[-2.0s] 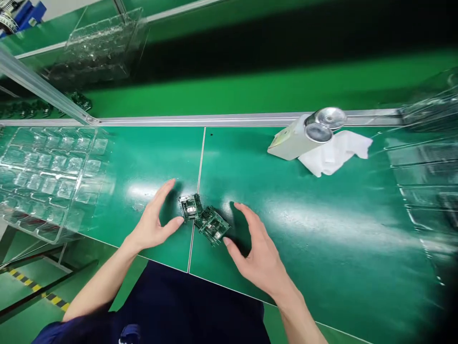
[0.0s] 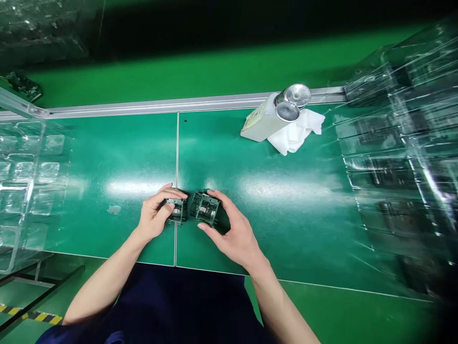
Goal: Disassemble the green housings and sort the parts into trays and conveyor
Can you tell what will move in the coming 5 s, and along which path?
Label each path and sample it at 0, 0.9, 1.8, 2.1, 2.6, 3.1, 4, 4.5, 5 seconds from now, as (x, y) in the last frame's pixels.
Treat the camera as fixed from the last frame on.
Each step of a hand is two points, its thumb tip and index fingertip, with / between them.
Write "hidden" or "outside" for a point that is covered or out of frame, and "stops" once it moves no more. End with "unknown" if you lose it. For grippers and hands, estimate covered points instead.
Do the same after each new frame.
green plastic housing: (176, 208) (166, 217) (171, 226) (179, 240) (179, 242) (177, 234) (164, 210) (155, 215) (156, 221)
green plastic housing: (205, 207) (192, 226) (202, 228) (214, 236) (214, 240) (210, 238) (213, 214) (246, 239) (243, 222)
left hand: (175, 201)/(182, 200) (169, 237)/(170, 195) (179, 246)/(168, 197) (190, 260)/(179, 211) (189, 260)/(179, 212) (182, 259)/(170, 207) (166, 225)/(167, 209) (136, 239)/(138, 256) (138, 238)/(140, 252)
right hand: (201, 220)/(207, 191) (184, 237)/(187, 200) (193, 245)/(206, 206) (207, 257)/(218, 206) (202, 254)/(225, 212) (199, 253)/(229, 218) (209, 228)/(205, 215) (244, 276)/(211, 323) (236, 251)/(212, 271)

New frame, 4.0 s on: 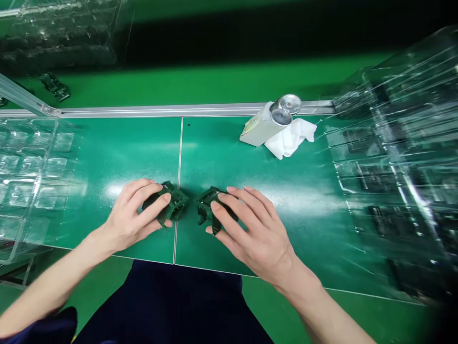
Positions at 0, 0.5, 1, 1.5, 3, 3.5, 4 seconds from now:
green plastic housing: (169, 203) (159, 209) (161, 213) (147, 188) (148, 194) (135, 194) (188, 197)
green plastic housing: (215, 208) (246, 229) (243, 214) (246, 191) (236, 197) (238, 194) (223, 197)
left hand: (169, 218)/(172, 201) (139, 232)/(142, 245) (142, 230)/(145, 240) (126, 172)/(163, 180) (138, 178)/(166, 184) (125, 181)/(151, 182) (192, 220)/(180, 181)
right hand: (210, 222)/(207, 208) (243, 265)/(214, 299) (236, 241)/(214, 255) (266, 178)/(236, 175) (251, 180)/(217, 182) (260, 184)/(238, 177) (217, 206)/(232, 179)

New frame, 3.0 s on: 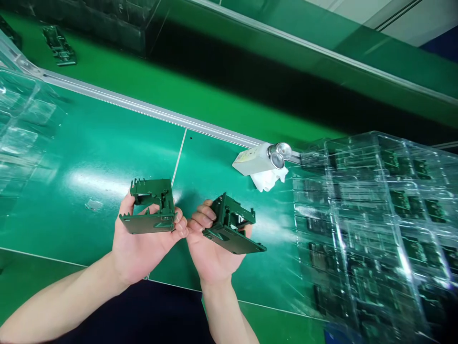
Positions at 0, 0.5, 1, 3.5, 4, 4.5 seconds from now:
green plastic housing: (149, 206) (129, 201) (184, 213) outside hidden hidden
green plastic housing: (233, 225) (234, 221) (216, 219) hidden hidden hidden
left hand: (142, 187)/(169, 199) (119, 182)/(150, 190) (184, 238)/(179, 194) unknown
right hand: (251, 213)/(216, 205) (258, 219)/(237, 205) (208, 227)/(228, 204) outside outside (253, 173)/(247, 162)

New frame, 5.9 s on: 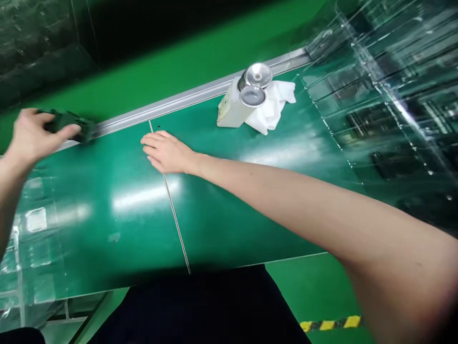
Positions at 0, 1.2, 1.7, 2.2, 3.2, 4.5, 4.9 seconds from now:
green plastic housing: (59, 123) (161, 204) (165, 217) (167, 219) (167, 220) (162, 226) (162, 226)
green plastic housing: (81, 129) (194, 215) (192, 215) (194, 215) (195, 217) (206, 263) (214, 212)
left hand: (93, 137)/(72, 130) (159, 198)/(163, 181) (168, 212)/(170, 202) (173, 213)/(170, 211) (168, 213)/(171, 207) (202, 248)/(206, 236) (161, 241)/(143, 201)
right hand: (148, 155)/(145, 153) (188, 220)/(192, 194) (188, 222)/(192, 194) (188, 222)/(192, 195) (189, 222)/(192, 195) (199, 264)/(195, 245) (210, 220)/(212, 191)

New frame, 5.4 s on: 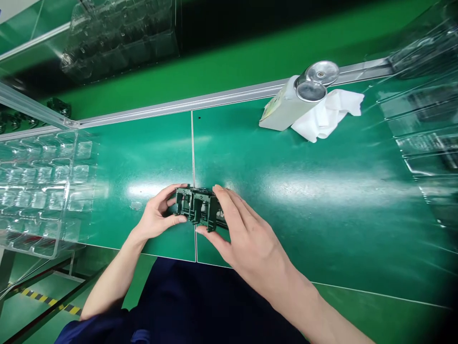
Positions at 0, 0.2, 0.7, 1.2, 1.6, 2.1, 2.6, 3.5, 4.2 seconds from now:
green plastic housing: (185, 203) (185, 209) (188, 210) (212, 219) (206, 214) (199, 210) (194, 226) (172, 205) (175, 184)
green plastic housing: (205, 209) (205, 217) (211, 217) (237, 220) (234, 221) (230, 222) (229, 233) (275, 239) (251, 184)
left hand: (187, 220)/(183, 185) (188, 225)/(183, 189) (190, 224)/(185, 188) (201, 233)/(209, 192) (196, 232)/(197, 191) (194, 236)/(188, 193) (197, 248)/(187, 199) (157, 224)/(186, 258) (154, 175)/(182, 173)
right hand: (201, 221)/(208, 185) (203, 232)/(203, 194) (219, 230)/(209, 193) (235, 239)/(236, 194) (229, 241)/(240, 196) (228, 239)/(239, 190) (226, 242)/(228, 197) (278, 295)/(232, 322) (286, 171)/(253, 170)

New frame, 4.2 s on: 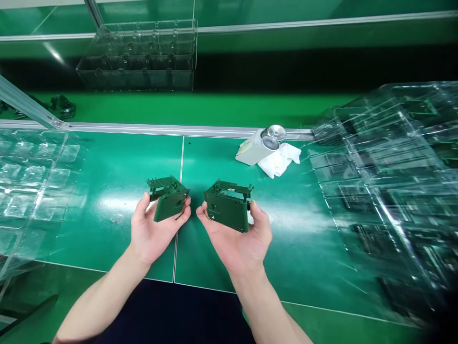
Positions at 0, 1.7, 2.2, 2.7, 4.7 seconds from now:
green plastic housing: (168, 198) outside hidden hidden hidden
left hand: (146, 186)/(172, 188) (179, 212)/(183, 200) (182, 202)/(187, 193) (187, 168)/(188, 158) unknown
right hand: (253, 197)/(231, 194) outside outside unknown

